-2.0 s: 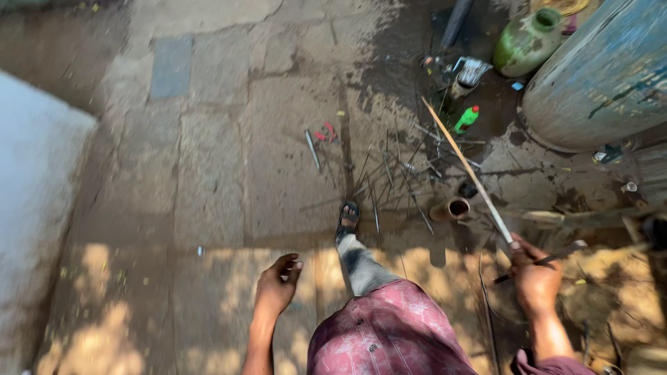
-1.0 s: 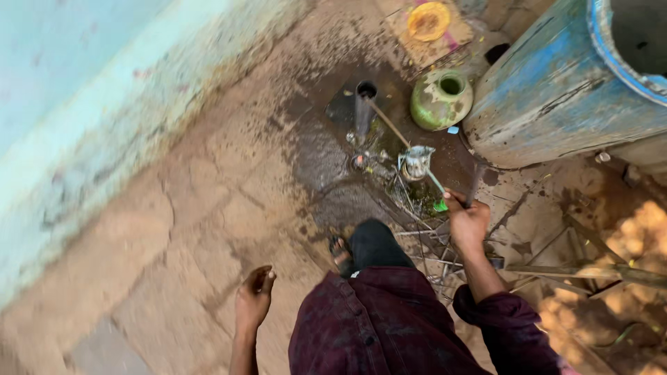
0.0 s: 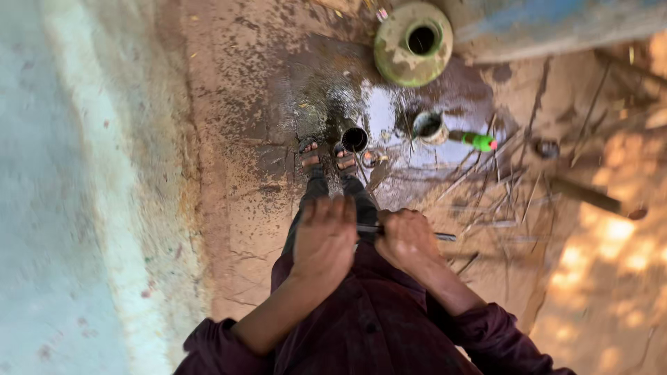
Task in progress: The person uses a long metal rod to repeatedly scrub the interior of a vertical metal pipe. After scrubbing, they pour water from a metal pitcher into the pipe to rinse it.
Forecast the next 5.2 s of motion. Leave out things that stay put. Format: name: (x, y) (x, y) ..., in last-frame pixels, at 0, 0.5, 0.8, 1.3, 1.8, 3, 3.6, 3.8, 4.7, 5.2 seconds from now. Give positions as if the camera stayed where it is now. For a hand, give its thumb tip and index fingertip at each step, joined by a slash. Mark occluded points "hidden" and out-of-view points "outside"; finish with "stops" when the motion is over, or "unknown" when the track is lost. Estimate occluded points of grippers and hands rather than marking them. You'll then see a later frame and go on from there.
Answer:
long metal rod with T-handle: (370, 200) (360, 195) (355, 176) (357, 191) (359, 190) (360, 189) (362, 169) (361, 169) (366, 177) (353, 177)
left hand: (351, 232)/(341, 203) (348, 256)/(347, 251) (355, 208)/(352, 205) (348, 256)/(356, 226) (355, 273)/(357, 233) (357, 268)/(360, 233) (346, 223)/(349, 214) (351, 203)/(350, 201) (354, 212)/(355, 209) (330, 218)/(331, 215)
right hand: (388, 232)/(387, 228) (373, 259)/(377, 237) (358, 215)/(362, 208) (366, 258)/(367, 228) (379, 261)/(372, 230) (380, 257)/(373, 227) (366, 228)/(366, 221) (370, 209)/(369, 199) (369, 232)/(369, 208) (341, 240)/(343, 229)

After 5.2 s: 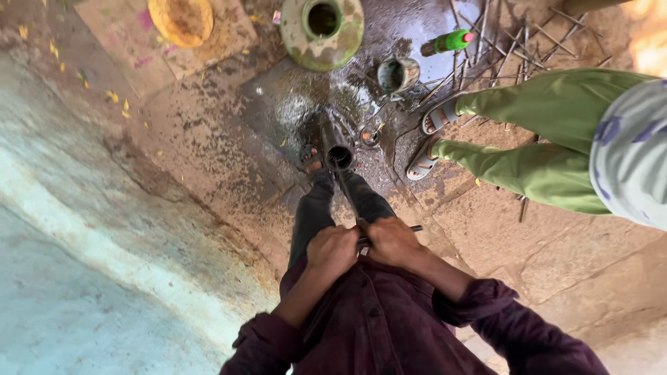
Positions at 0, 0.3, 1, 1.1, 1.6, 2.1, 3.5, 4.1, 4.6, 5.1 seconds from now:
long metal rod with T-handle: (349, 198) (351, 201) (353, 195) (357, 190) (356, 192) (371, 215) (361, 209) (380, 222) (390, 215) (398, 218)
left hand: (352, 246)/(353, 242) (350, 251)/(351, 244) (352, 222)/(349, 223) (352, 227)/(350, 225) (350, 212)/(351, 210) (366, 276)/(368, 264) (353, 245)/(356, 234) (375, 288)/(375, 276) (372, 270)/(375, 268) (378, 266)/(374, 267)
right hand: (379, 248)/(376, 237) (369, 255)/(364, 233) (358, 224)/(360, 210) (362, 229)/(364, 212) (364, 211)/(365, 201) (388, 285)/(394, 278) (373, 241)/(368, 228) (401, 293)/(396, 283) (393, 289)/(388, 262) (393, 289)/(390, 249)

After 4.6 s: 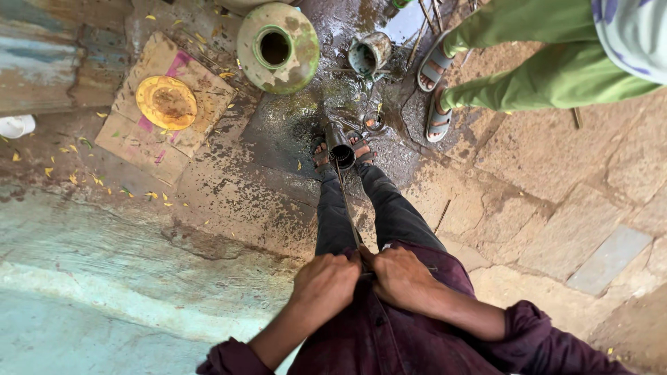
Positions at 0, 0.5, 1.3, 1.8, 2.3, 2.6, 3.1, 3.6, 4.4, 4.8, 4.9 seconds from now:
long metal rod with T-handle: (348, 210) (356, 211) (360, 209) (353, 187) (350, 172) (354, 187) (357, 220) (345, 225) (341, 218) (348, 202) (343, 192)
left hand: (343, 273)/(348, 269) (348, 267)/(347, 268) (356, 271)/(353, 270) (348, 226)/(350, 226) (354, 231)/(355, 222) (366, 215)/(362, 206) (377, 269)/(373, 266) (366, 282)/(364, 271) (356, 275)/(358, 272) (364, 249)/(364, 243) (358, 229)/(358, 228)
right hand: (381, 280)/(370, 255) (379, 281)/(365, 242) (391, 282)/(372, 251) (359, 222)/(359, 207) (369, 222)/(367, 211) (375, 196)/(373, 193) (397, 247)/(400, 242) (391, 267)/(377, 250) (386, 256)/(369, 241) (375, 237)/(369, 224) (365, 219)/(365, 213)

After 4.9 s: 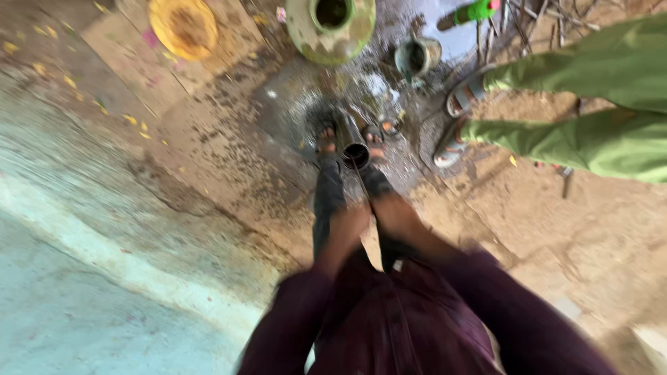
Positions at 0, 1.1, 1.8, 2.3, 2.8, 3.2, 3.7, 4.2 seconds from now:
long metal rod with T-handle: (364, 187) (377, 219) (373, 226) (369, 188) (372, 220) (368, 213) (370, 230) (371, 222)
left hand: (367, 229)/(366, 229) (383, 285)/(385, 268) (370, 259)/(368, 251) (374, 228)/(372, 228) (379, 296)/(380, 274) (368, 271)/(369, 259) (373, 282)/(373, 278) (373, 288)/(369, 290)
right hand: (377, 222)/(378, 216) (408, 279)/(396, 260) (383, 254)/(374, 239) (380, 219)/(377, 210) (404, 287)/(390, 260) (393, 271)/(382, 247) (394, 279)/(383, 256) (403, 288)/(388, 260)

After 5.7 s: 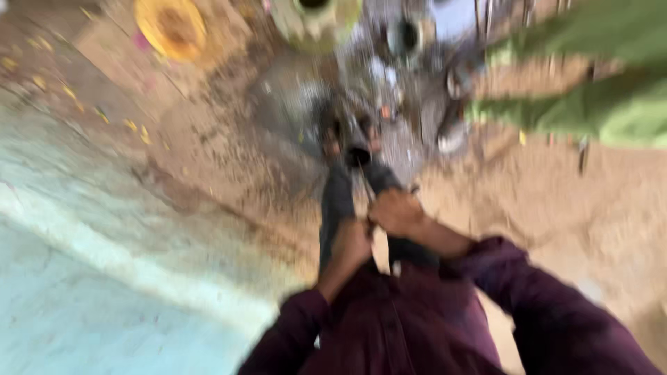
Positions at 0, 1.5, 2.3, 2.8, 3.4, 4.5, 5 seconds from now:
long metal rod with T-handle: (367, 191) (351, 179) (351, 188) (346, 173) (348, 162) (364, 187) (365, 191)
left hand: (371, 235)/(367, 237) (371, 234)/(368, 231) (377, 271)/(376, 240) (358, 206)/(359, 206) (354, 203)/(353, 202) (380, 242)/(376, 245) (384, 266)/(382, 270)
right hand: (376, 225)/(377, 223) (390, 219)/(384, 211) (402, 251)/(382, 231) (366, 202)/(365, 192) (369, 197)/(368, 191) (388, 247)/(385, 215) (406, 251)/(396, 236)

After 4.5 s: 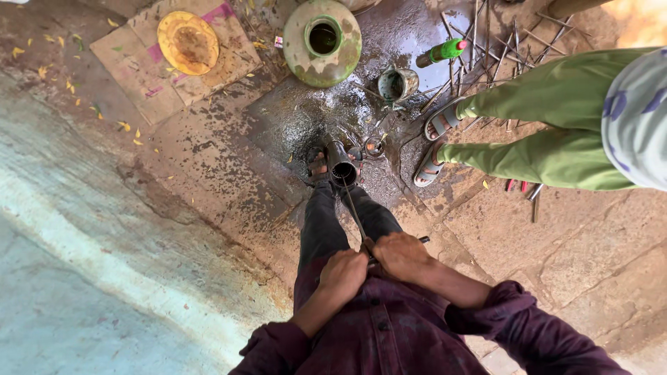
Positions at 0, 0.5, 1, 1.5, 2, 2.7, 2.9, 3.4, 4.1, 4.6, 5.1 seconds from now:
long metal rod with T-handle: (354, 213) (355, 216) (357, 213) (352, 193) (353, 186) (361, 218) (361, 223) (359, 223) (360, 201) (359, 222) (356, 214)
left hand: (364, 264)/(359, 267) (367, 286)/(364, 291) (362, 277)/(358, 283) (358, 234)/(355, 236) (362, 261)/(362, 256) (362, 279)/(360, 278) (360, 288)/(360, 271) (356, 286)/(355, 274) (364, 268)/(359, 268) (365, 274)/(362, 272) (364, 276)/(363, 274)
right hand: (371, 269)/(370, 240) (388, 274)/(379, 260) (385, 285)/(382, 262) (358, 234)/(366, 226) (369, 250)/(368, 243) (382, 284)/(378, 267) (384, 294)/(371, 264) (377, 295)/(370, 268) (378, 262)/(377, 257) (380, 254)/(383, 255) (392, 262)/(385, 257)

